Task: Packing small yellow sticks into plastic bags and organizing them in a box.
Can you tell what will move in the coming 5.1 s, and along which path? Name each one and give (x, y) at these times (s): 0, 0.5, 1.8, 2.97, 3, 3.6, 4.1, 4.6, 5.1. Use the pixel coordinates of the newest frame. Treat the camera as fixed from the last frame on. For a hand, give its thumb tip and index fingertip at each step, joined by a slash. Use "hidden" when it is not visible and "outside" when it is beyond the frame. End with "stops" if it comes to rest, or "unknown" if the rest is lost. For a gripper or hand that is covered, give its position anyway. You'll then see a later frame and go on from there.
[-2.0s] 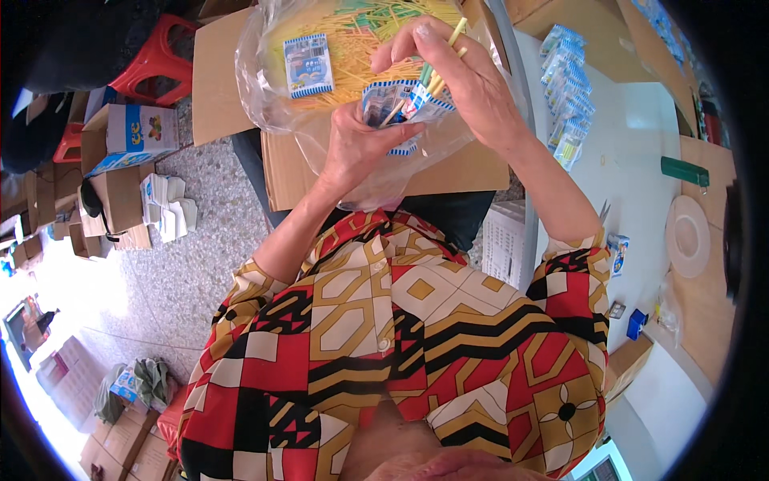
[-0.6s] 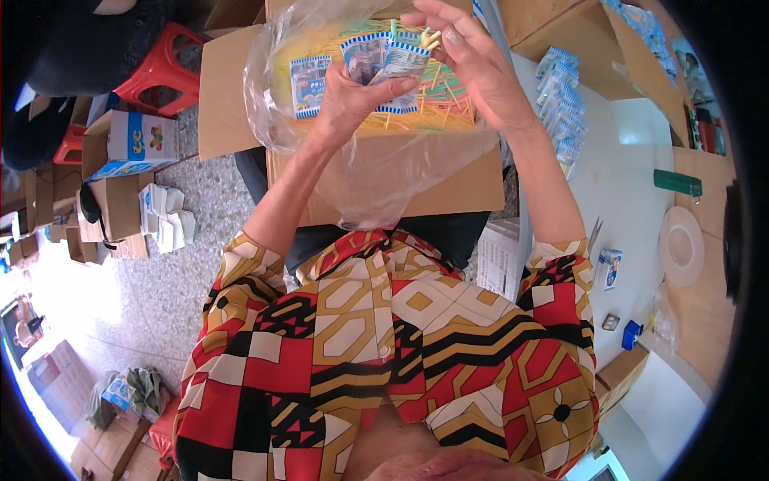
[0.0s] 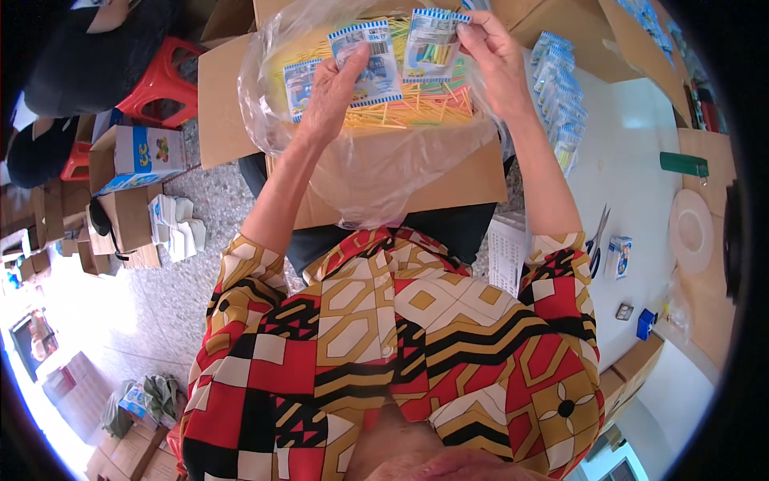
blue and white plastic packet: (433, 47) (566, 151) stops
blue and white plastic packet: (368, 64) (359, 81) (391, 162) (391, 149) (389, 150) (353, 145) (365, 144) (364, 145) (360, 126)
bunch of yellow and green sticks: (437, 53) (563, 152) hidden hidden hidden hidden hidden hidden hidden
bunch of yellow sticks: hidden hidden hidden hidden hidden hidden hidden (392, 47) (424, 61)
left hand: (369, 54)/(381, 59) (357, 74)/(362, 71) (392, 171)/(376, 170) (383, 167)/(378, 162) (381, 166)/(376, 162) (354, 161)/(351, 154) (364, 162)/(360, 157) (365, 162)/(362, 158) (363, 144)/(362, 139)
right hand: (468, 29)/(458, 19) (584, 144)/(580, 135) (412, 166)/(411, 152) (414, 127)/(412, 116) (418, 113)/(416, 102) (419, 53)/(400, 38) (400, 52)/(381, 46) (397, 44)/(388, 37) (419, 64)/(418, 58)

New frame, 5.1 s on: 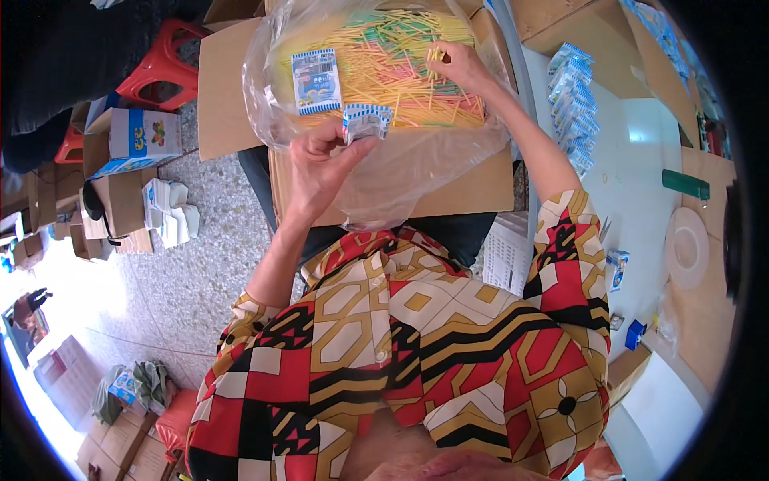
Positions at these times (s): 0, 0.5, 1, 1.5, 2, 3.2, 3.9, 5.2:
blue and white plastic packet: (365, 124) (390, 122) (398, 133) (388, 125) (394, 116) (401, 116) (428, 107) (571, 175)
bunch of yellow sticks: (434, 57) (434, 70) (417, 81) (432, 86) (438, 95) (424, 88) (427, 120) (570, 178)
left hand: (367, 143)/(366, 137) (386, 137)/(379, 133) (393, 149)/(391, 139) (392, 143)/(388, 138) (396, 133)/(383, 128) (408, 130)/(403, 107) (405, 93)/(419, 90) (302, 79)/(272, 73)
right hand: (428, 59)/(428, 52) (437, 59)/(423, 53) (416, 74)/(404, 67) (428, 89)/(423, 70) (432, 98)/(430, 81) (413, 100)/(410, 86) (460, 92)/(438, 79) (590, 176)/(597, 169)

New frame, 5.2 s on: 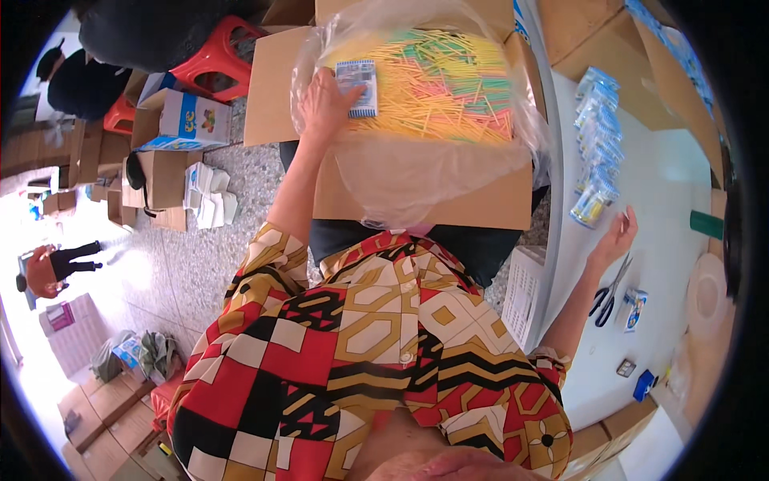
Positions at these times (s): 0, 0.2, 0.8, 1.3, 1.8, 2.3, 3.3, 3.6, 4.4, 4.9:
bunch of empty blue and white packets: (357, 89) (358, 86) (362, 67) (413, 113) (412, 130) (403, 133) (427, 154) (419, 159) (380, 135) (381, 138)
left hand: (358, 89)/(331, 80) (355, 87)/(332, 81) (352, 82)/(344, 79) (404, 110)/(400, 106) (419, 134)/(411, 136) (422, 136)/(419, 123) (420, 168)/(423, 153) (428, 170)/(418, 164) (398, 154)/(398, 138) (404, 158)/(405, 143)
right hand: (617, 215)/(625, 208) (625, 210)/(633, 200) (504, 133)/(503, 118) (433, 101)/(440, 89) (438, 118)/(437, 98) (444, 132)/(439, 98) (447, 172)/(449, 166) (444, 175)/(451, 166) (470, 58)/(467, 35) (470, 60)/(469, 43)

